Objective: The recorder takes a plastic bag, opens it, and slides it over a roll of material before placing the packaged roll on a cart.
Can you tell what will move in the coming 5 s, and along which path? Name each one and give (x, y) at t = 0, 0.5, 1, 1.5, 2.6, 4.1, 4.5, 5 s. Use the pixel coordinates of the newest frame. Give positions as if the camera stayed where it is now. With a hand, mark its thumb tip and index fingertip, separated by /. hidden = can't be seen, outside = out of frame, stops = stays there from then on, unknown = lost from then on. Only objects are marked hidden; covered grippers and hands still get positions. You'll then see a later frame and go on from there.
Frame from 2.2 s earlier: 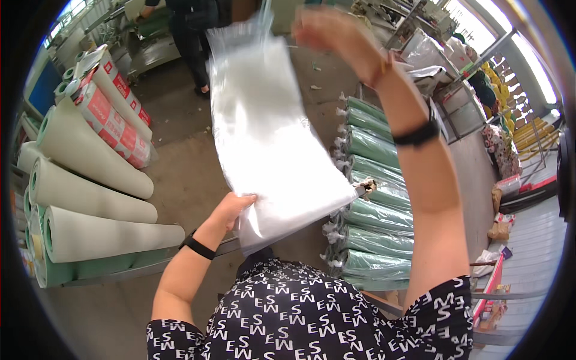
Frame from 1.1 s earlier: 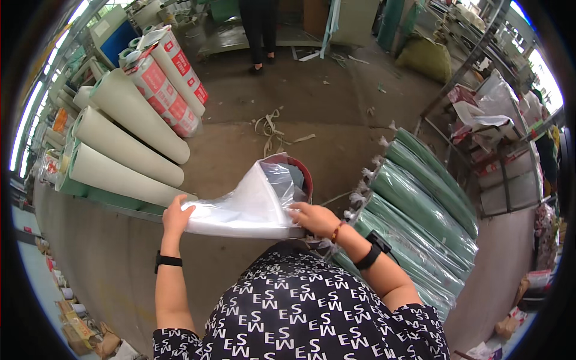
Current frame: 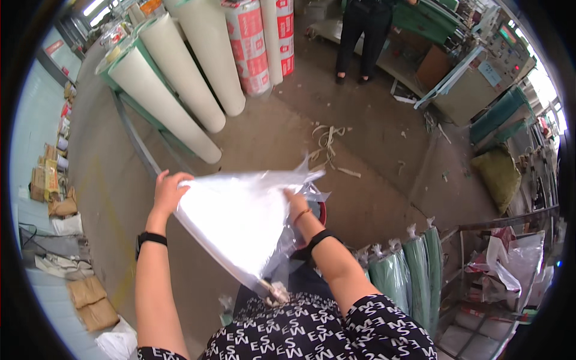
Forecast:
stack of clear plastic bags: (241, 220) (256, 222) (264, 217) (263, 220) (254, 221) (261, 215) stops
single clear plastic bag: hidden hidden hidden hidden hidden (393, 148) (362, 168) (411, 136)
left hand: (188, 188)/(190, 181) (190, 190)/(193, 187) (208, 203)/(204, 191) (226, 244)/(212, 225) (254, 265)/(220, 258) (381, 194)/(375, 189) (355, 188)/(357, 182) (404, 182)/(406, 182)
right hand: (285, 190)/(283, 196) (298, 238)/(292, 242) (322, 228)/(320, 231) (322, 200)/(321, 197) (290, 200)/(290, 207) (391, 204)/(388, 196) (380, 227)/(379, 221) (436, 116)/(414, 128)

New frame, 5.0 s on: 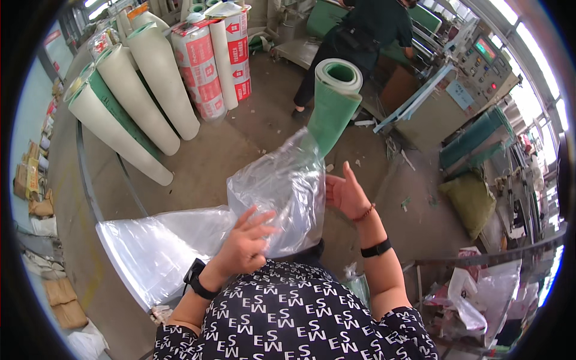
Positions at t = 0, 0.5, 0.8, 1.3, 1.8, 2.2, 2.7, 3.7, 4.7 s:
single clear plastic bag: (281, 196) (291, 154) (304, 154) (343, 180) (345, 197) (402, 156) (395, 150) (389, 116) (404, 205)
green roll of material: (333, 106) (333, 106) (333, 106) (338, 125) (350, 136) (349, 119) (370, 112) (360, 94) (355, 94)
left hand: (258, 250)/(261, 249) (266, 144)/(273, 146) (276, 127)/(284, 132) (337, 151)/(336, 153) (343, 169)/(345, 170) (366, 138)/(361, 137) (399, 136)/(382, 131) (374, 105)/(367, 105) (345, 95)/(371, 82)
right hand: (343, 163)/(315, 176) (358, 97)/(354, 103) (360, 137)/(356, 131) (337, 178)/(327, 175) (349, 190)/(346, 191) (426, 145)/(423, 145) (403, 123)/(399, 124) (401, 117)/(397, 114) (485, 200)/(481, 198)

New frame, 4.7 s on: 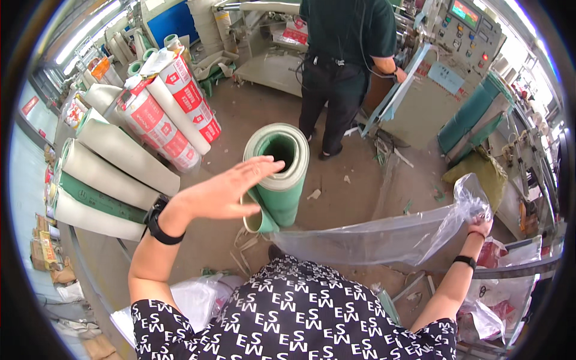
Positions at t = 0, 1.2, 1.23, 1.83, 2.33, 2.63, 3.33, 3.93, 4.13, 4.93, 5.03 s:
single clear plastic bag: (396, 236) (401, 242) (401, 241) (321, 231) (326, 247) (340, 267) (225, 253) (265, 172) (282, 164) (347, 183) (391, 192)
green roll of material: (277, 173) (286, 204) (285, 204) (337, 273) (338, 273) (338, 273) (233, 258) (271, 186) (304, 208) (338, 191) (351, 257)
left hand: (248, 201)/(281, 166) (310, 225)/(314, 200) (311, 220)/(313, 191) (367, 314)/(377, 299) (289, 277)/(291, 273) (312, 326)/(311, 324) (278, 265)/(274, 262) (287, 216)/(289, 222) (291, 202)/(294, 208) (306, 184)/(298, 178) (324, 199)/(312, 188)
right hand: (492, 215)/(488, 214) (438, 217)/(430, 219) (440, 216)/(432, 218) (349, 231)/(323, 233) (365, 241)/(344, 241) (391, 301)/(384, 304) (305, 254)/(304, 254) (307, 214)/(306, 216) (318, 195)/(316, 197) (359, 128)/(357, 139) (409, 111)/(403, 128)

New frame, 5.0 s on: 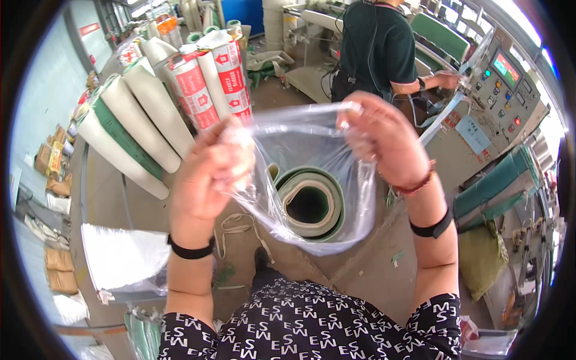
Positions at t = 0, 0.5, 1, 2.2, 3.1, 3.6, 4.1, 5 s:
single clear plastic bag: (306, 175) (291, 231) (273, 208) (324, 263) (283, 205) (321, 216) (256, 261) (352, 254)
left hand: (237, 152)/(231, 140) (182, 178)/(171, 169) (239, 279)/(213, 199) outside/(384, 216) (281, 257)/(278, 273) (258, 287)/(293, 285) (227, 240)/(262, 249) (335, 250)/(345, 245)
right hand: (354, 110)/(344, 125) (384, 156)/(387, 148) (342, 286)/(345, 197) (280, 247)/(263, 232) (354, 289)/(356, 195) (284, 215)/(270, 225) (307, 314)/(306, 308) (345, 221)/(336, 209)

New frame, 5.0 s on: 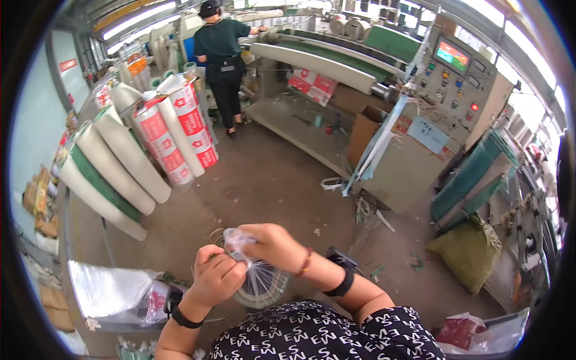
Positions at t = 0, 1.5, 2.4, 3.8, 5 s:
single clear plastic bag: (256, 274) (283, 283) (239, 270) (259, 223) outside
green roll of material: (259, 283) (259, 283) (259, 283) (253, 236) outside
left hand: (242, 271)/(244, 266) (230, 261)/(223, 245) (229, 268)/(230, 251) (231, 278)/(242, 273) outside
right hand: (245, 246)/(236, 236) (257, 255)/(246, 243) (205, 253)/(190, 239) (230, 198)/(229, 191) (254, 223)/(253, 222)

